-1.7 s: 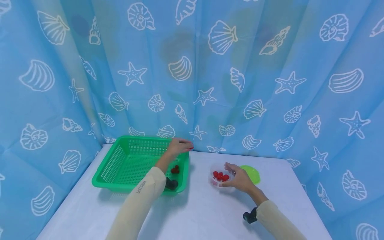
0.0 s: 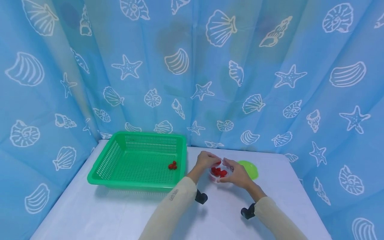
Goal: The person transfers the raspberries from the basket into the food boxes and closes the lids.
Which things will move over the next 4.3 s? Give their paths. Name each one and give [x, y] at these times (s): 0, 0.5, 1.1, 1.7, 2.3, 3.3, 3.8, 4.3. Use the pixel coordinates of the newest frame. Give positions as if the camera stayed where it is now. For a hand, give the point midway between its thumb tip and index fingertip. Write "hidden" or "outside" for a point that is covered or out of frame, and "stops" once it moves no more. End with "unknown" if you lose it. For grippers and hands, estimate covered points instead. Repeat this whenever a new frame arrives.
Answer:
red raspberry: [170, 167] [170, 167] [170, 167] [170, 167] [170, 167] [170, 167] [170, 166] [171, 159]
left hand: [221, 157] [224, 162] [225, 164] [224, 161] [207, 142] [173, 161] [176, 163] [175, 157]

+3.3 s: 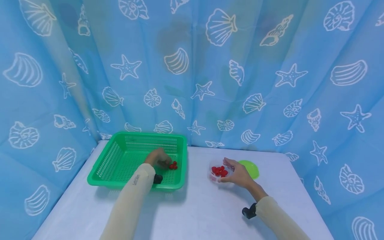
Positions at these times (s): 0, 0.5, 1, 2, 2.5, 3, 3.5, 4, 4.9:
red raspberry: [171, 167] [170, 166] [171, 159] [189, 141] [203, 149] [211, 155] [214, 164] [215, 165] [217, 166]
left hand: [173, 161] [176, 163] [176, 157] [192, 138] [206, 145] [213, 152] [216, 159] [218, 162] [221, 163]

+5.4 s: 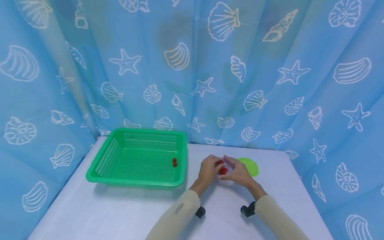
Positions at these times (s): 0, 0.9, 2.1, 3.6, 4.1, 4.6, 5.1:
red raspberry: [174, 160] [174, 160] [174, 160] [176, 146] [185, 136] [202, 144] [212, 155]
left hand: [225, 161] [222, 144] [173, 151] [181, 140] [189, 134] [205, 141] [215, 151]

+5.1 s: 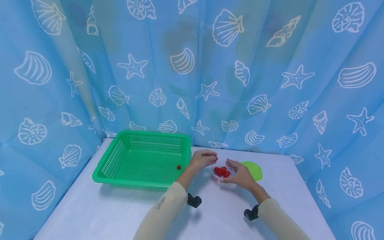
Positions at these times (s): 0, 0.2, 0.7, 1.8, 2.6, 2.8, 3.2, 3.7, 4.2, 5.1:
red raspberry: [215, 158] [218, 160] [221, 166] hidden hidden hidden hidden hidden hidden hidden
red raspberry: [179, 167] [179, 167] [179, 167] [179, 167] [179, 167] [179, 167] [179, 167] [179, 167] [179, 168] [180, 152]
left hand: [219, 154] [221, 155] [225, 161] [226, 169] [203, 137] [191, 138] [181, 151] [182, 163] [184, 166] [185, 148]

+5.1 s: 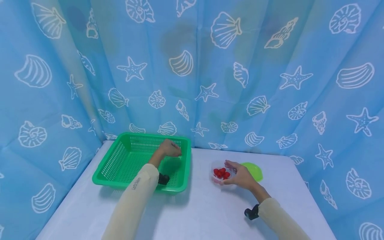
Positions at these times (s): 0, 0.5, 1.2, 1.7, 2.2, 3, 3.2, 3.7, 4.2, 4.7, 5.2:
red raspberry: [180, 154] [193, 142] [214, 149] [220, 161] [220, 168] hidden hidden hidden hidden hidden hidden
left hand: [185, 150] [197, 141] [218, 149] [223, 159] [224, 165] [223, 164] [222, 164] [224, 157] [241, 163] [246, 169] [246, 168]
right hand: [225, 169] [224, 169] [224, 169] [224, 169] [225, 169] [224, 169] [224, 169] [227, 166] [254, 158] [264, 165] [265, 167]

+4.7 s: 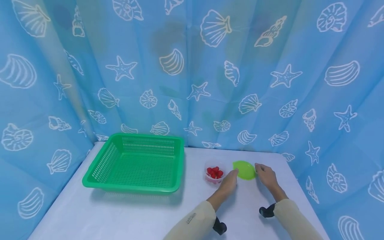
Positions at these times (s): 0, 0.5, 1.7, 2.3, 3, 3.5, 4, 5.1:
lime green plastic lid: [245, 170] [245, 170] [243, 174] [244, 175] [248, 181] [251, 177] [251, 180] [233, 163]
left hand: [238, 167] [239, 166] [242, 174] [242, 174] [241, 175] [244, 172] [243, 182] [222, 154]
right hand: [257, 162] [258, 165] [256, 168] [256, 167] [259, 170] [260, 165] [260, 169] [245, 158]

